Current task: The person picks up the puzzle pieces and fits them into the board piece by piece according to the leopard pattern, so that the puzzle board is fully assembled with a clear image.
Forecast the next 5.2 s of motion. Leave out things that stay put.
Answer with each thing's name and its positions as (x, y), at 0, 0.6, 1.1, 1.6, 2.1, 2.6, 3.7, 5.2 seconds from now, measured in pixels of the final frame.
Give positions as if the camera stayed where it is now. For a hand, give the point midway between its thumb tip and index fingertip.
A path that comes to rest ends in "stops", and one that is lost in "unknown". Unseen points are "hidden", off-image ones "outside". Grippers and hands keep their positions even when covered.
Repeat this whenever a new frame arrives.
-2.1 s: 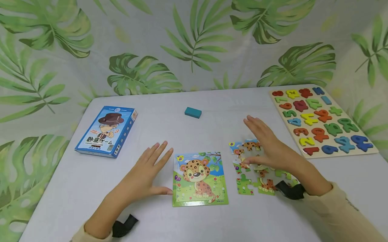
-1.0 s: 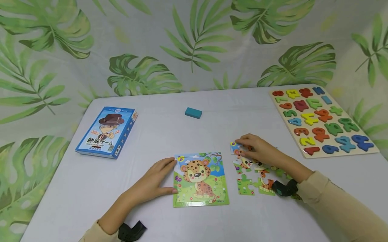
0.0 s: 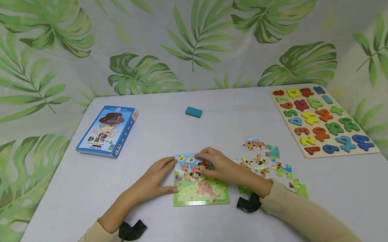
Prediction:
puzzle corner piece with yellow logo: (194, 166) (191, 166) (187, 163) (186, 163) stops
puzzle piece with leopard forehead: (253, 145) (253, 145) (253, 145) (253, 145) (253, 145) (253, 145) (252, 142) (197, 161)
right hand: (199, 164) (196, 166) (191, 164) (189, 162) (208, 152) (254, 134) (255, 141) (201, 162)

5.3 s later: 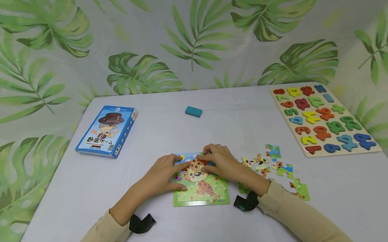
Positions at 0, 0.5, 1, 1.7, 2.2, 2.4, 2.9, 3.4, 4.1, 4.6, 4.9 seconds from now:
puzzle corner piece with sky and leaves: (273, 151) (273, 151) (273, 151) (274, 151) (273, 150) (264, 151) (221, 166) (214, 163) (214, 164) (213, 160) (213, 160)
left hand: (192, 174) (192, 176) (192, 176) (192, 176) (192, 176) (192, 175) (196, 173) (207, 176) (209, 174) (188, 171) (179, 176)
right hand: (201, 162) (212, 155) (259, 144) (272, 151) (271, 150) (264, 152) (223, 167) (213, 164) (210, 166) (233, 156) (243, 160)

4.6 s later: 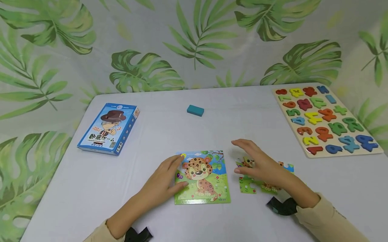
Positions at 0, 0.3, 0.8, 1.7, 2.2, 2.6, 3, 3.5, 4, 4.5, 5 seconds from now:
puzzle piece with purple flowers and cheek: (244, 163) (244, 163) (244, 163) (226, 168) (194, 176) (189, 175) stops
left hand: (189, 169) (181, 175) unknown
right hand: (235, 156) (244, 160) (247, 162) (229, 167) (197, 176) (191, 176) (192, 174) (198, 172) (241, 157) (263, 158) (264, 162)

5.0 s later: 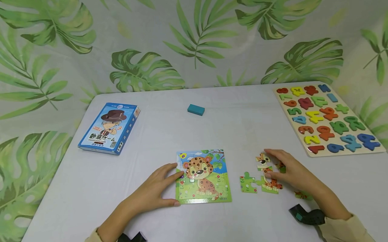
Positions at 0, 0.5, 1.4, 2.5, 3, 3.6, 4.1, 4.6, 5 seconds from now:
puzzle piece with leopard nose: (264, 161) (265, 163) (242, 164) (202, 175) stops
right hand: (266, 162) (266, 163) (246, 163) (204, 171) (206, 174) (254, 158) (283, 161) (283, 166) (283, 166)

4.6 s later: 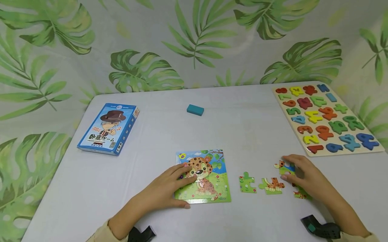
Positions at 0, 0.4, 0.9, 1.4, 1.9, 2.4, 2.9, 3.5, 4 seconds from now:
puzzle piece with spots, sky and grass: (286, 168) (285, 168) (259, 165) (217, 172) (214, 175) stops
right hand: (282, 165) (282, 166) (256, 164) (217, 173) (212, 174) (220, 174) (247, 174) (248, 180) (249, 182)

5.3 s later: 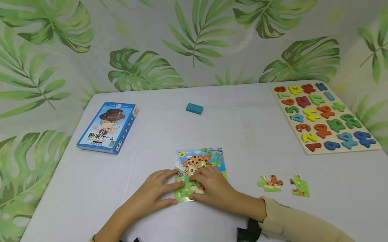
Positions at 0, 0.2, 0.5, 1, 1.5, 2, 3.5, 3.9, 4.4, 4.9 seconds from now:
puzzle piece with leopard paws: (271, 184) (271, 184) (271, 184) (271, 184) (271, 184) (272, 182) (206, 187) (202, 188) stops
right hand: (192, 188) (190, 186) (190, 186) (201, 182) (252, 173) (269, 177) (205, 188) (201, 189) (209, 185) (266, 172)

